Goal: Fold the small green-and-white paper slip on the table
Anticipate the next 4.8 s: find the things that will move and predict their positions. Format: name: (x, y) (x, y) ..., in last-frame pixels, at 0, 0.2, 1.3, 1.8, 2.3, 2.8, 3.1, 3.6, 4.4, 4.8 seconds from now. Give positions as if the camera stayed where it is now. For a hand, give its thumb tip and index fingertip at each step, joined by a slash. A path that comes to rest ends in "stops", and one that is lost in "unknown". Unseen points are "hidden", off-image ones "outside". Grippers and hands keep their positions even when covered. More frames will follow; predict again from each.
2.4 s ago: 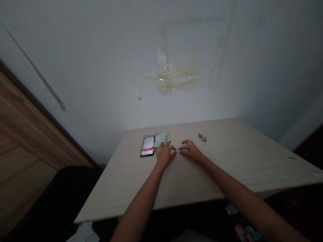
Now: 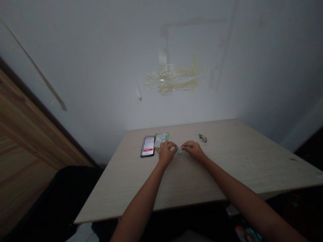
left hand: (176, 148)/(177, 148) (175, 147)/(176, 147) (170, 145)/(171, 145) (177, 150)/(177, 146) (175, 150)/(175, 150) (177, 150)/(176, 149) (178, 150)/(176, 149) (177, 148)/(175, 148) stops

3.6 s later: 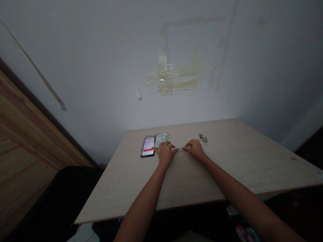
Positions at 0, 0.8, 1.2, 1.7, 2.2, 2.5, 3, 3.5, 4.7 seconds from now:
right hand: (183, 148)/(185, 148) (183, 148)/(185, 146) (182, 151)/(182, 150) (182, 152)/(181, 150) stops

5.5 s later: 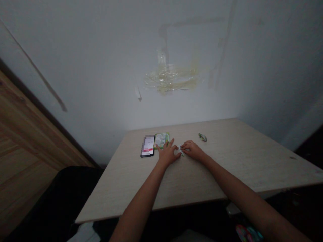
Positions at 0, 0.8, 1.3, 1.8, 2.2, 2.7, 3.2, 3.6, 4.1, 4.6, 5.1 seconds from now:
left hand: (181, 154)/(178, 150) (180, 153)/(179, 150) (177, 148)/(177, 146) (177, 148)/(177, 148) (178, 150)/(177, 148) (180, 154)/(177, 148) (180, 154)/(177, 148) (177, 151)/(177, 151) stops

